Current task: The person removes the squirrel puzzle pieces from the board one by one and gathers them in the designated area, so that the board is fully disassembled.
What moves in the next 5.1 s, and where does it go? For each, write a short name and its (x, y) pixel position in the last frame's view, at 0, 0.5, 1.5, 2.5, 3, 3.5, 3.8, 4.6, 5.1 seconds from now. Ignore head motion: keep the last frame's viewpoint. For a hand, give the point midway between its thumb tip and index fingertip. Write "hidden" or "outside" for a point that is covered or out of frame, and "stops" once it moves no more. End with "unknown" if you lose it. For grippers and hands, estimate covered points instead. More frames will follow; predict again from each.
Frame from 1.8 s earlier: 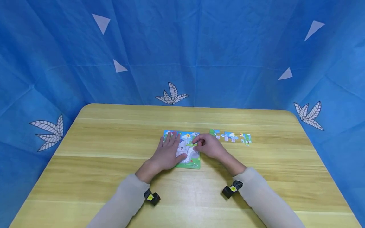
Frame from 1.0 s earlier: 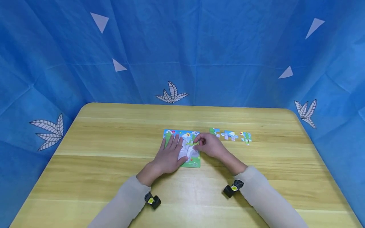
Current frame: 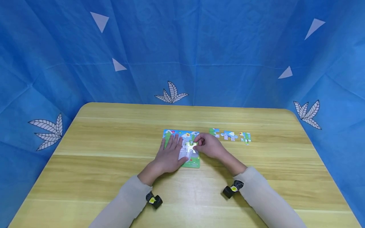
puzzle piece with squirrel tail and greenery: (192, 147) (191, 147) (190, 146) (190, 145) (192, 143) (203, 141) (215, 142) (239, 147) (248, 148)
right hand: (195, 145) (196, 145) (196, 144) (196, 142) (198, 139) (208, 137) (220, 137) (244, 142) (252, 144)

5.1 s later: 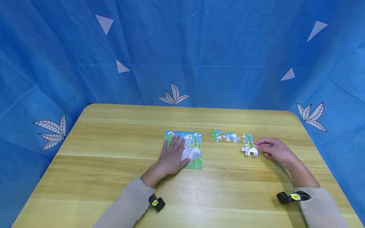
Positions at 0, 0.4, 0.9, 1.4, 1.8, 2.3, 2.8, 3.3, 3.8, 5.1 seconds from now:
right hand: (254, 146) (254, 147) (254, 148) (253, 147) (249, 144) (232, 140) (211, 138) (195, 142) (189, 144) (189, 146)

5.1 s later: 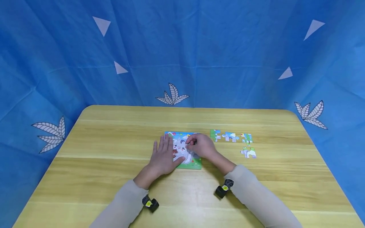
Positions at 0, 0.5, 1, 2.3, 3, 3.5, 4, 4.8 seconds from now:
pale lavender squirrel puzzle piece: (182, 149) (181, 149) (181, 148) (182, 145) (191, 141) (205, 140) (220, 142) (233, 148)
right hand: (188, 146) (187, 145) (186, 143) (187, 141) (197, 138) (210, 136) (225, 137) (237, 143)

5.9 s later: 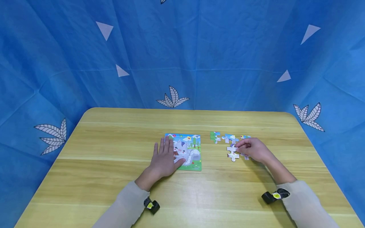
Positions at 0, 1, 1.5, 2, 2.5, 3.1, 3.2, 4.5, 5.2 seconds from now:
right hand: (236, 148) (228, 143) (214, 142) (195, 146) (184, 147) (181, 150) stops

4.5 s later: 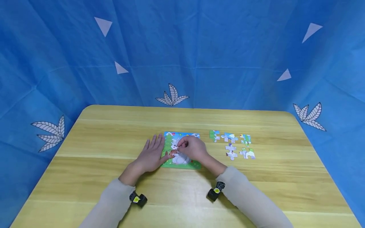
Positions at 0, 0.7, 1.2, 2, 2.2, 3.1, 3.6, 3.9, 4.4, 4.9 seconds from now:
green puzzle piece with acorn: (171, 148) (170, 148) (170, 148) (171, 147) (171, 147) (173, 147) (176, 146) (183, 143) (202, 143) (214, 147)
right hand: (179, 148) (179, 148) (178, 146) (177, 146) (177, 145) (179, 144) (183, 142) (190, 140) (209, 140) (220, 144)

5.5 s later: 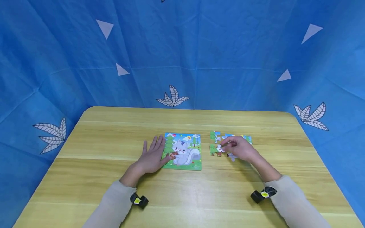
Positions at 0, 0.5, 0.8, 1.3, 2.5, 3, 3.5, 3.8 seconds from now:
left hand: (169, 147) (169, 146) (169, 146) (169, 146) (183, 148) stops
right hand: (222, 147) (222, 146) (214, 145) (196, 153) (194, 157) (194, 157) (194, 155) (196, 153)

